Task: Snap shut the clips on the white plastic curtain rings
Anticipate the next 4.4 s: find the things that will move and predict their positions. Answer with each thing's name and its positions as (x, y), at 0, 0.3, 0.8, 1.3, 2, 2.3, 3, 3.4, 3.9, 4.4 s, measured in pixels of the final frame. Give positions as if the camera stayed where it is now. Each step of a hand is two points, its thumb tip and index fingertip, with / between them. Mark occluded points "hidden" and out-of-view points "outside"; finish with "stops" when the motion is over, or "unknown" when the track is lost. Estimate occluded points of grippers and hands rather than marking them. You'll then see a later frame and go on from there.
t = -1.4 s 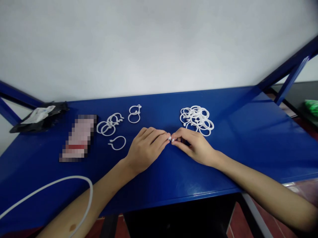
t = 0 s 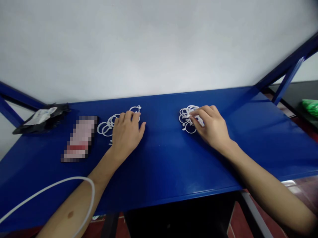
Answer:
white plastic curtain ring: (135, 121) (136, 122) (154, 129) (165, 138) (168, 138) (169, 140) (174, 133) (177, 129) (207, 112) hidden
white plastic curtain ring: (135, 111) (135, 111) (135, 111) (135, 111) (135, 111) (135, 111) (135, 111) (135, 111) (137, 119) (141, 121)
left hand: (144, 122)/(141, 115) (140, 124)/(139, 124) (153, 133)/(154, 134) (167, 140)/(165, 144) (168, 138)/(170, 135) (169, 143)/(177, 135) (170, 153)/(177, 149) (160, 132)/(161, 121) (141, 122)/(139, 121) (144, 123)/(142, 124)
right hand: (192, 117)/(190, 116) (192, 116)/(191, 113) (180, 133)/(176, 127) (173, 143)/(171, 141) (174, 142)/(172, 139) (174, 144)/(172, 145) (177, 153)/(173, 158) (177, 137)/(176, 136) (205, 110)/(207, 111) (208, 108)/(208, 109)

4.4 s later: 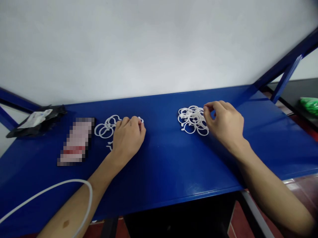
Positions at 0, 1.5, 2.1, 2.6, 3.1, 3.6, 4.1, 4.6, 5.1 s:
white plastic curtain ring: (139, 122) (165, 139) (166, 142) (162, 142) (162, 143) (163, 144) (164, 140) (185, 114) (176, 124)
left hand: (142, 124)/(140, 125) (169, 147)/(169, 129) (173, 151)/(170, 135) (169, 149)/(167, 137) (166, 144)/(166, 138) (168, 145)/(168, 139) (170, 148)/(168, 131) (126, 121)/(125, 116) (128, 121)/(133, 116)
right hand: (207, 108)/(206, 108) (175, 143)/(172, 138) (175, 146)/(170, 137) (175, 145)/(170, 136) (175, 145)/(171, 136) (177, 146)/(170, 146) (176, 142)/(172, 140) (193, 115)/(191, 113) (186, 124)/(182, 119)

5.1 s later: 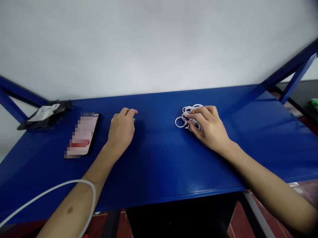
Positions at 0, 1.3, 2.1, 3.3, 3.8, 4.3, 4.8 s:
white plastic curtain ring: hidden (149, 130) (165, 143) (170, 140) (176, 129) (180, 127) (177, 127)
white plastic curtain ring: hidden (148, 132) hidden hidden hidden (159, 137) (172, 137)
left hand: (133, 118)/(138, 113) (157, 125)/(157, 125) (167, 162)/(169, 129) (172, 140)/(174, 140) (162, 135)/(168, 128) (157, 131)/(157, 133) (171, 140)/(170, 139)
right hand: (190, 122)/(186, 117) (177, 141)/(173, 137) (171, 151)/(170, 149) (177, 144)/(176, 145) (178, 136)/(178, 136) (180, 136)/(179, 131) (177, 142)/(176, 140)

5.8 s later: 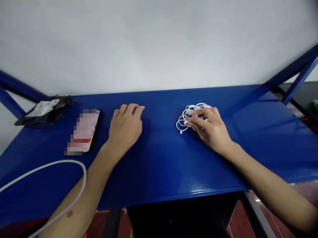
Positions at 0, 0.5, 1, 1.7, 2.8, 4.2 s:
white plastic curtain ring: (125, 120) (127, 119) (176, 142) (178, 144) (192, 117) hidden
white plastic curtain ring: (129, 118) (129, 118) (129, 118) (129, 118) (135, 127) (178, 141)
left hand: (138, 118)/(144, 107) (135, 116)/(135, 118) (171, 136)/(170, 139) (175, 145)/(179, 146) (137, 123)/(140, 124) (175, 140)/(176, 144)
right hand: (190, 123)/(187, 120) (188, 125)/(185, 119) (179, 143)/(177, 138) (181, 146)/(180, 149) (186, 119)/(182, 118) (181, 144)/(182, 145)

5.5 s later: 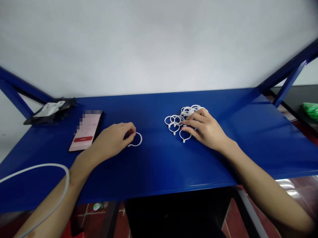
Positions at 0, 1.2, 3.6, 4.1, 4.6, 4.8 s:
white plastic curtain ring: (135, 139) (172, 135) (185, 137) stops
left hand: (135, 134)/(134, 134) (170, 138)/(173, 136) unknown
right hand: (184, 129)/(181, 124) (176, 141)/(175, 138) unknown

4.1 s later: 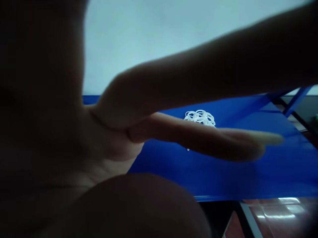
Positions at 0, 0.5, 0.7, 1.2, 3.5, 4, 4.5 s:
white plastic curtain ring: (174, 123) (174, 123) (174, 123) (172, 125) (169, 125) (170, 123) (175, 136)

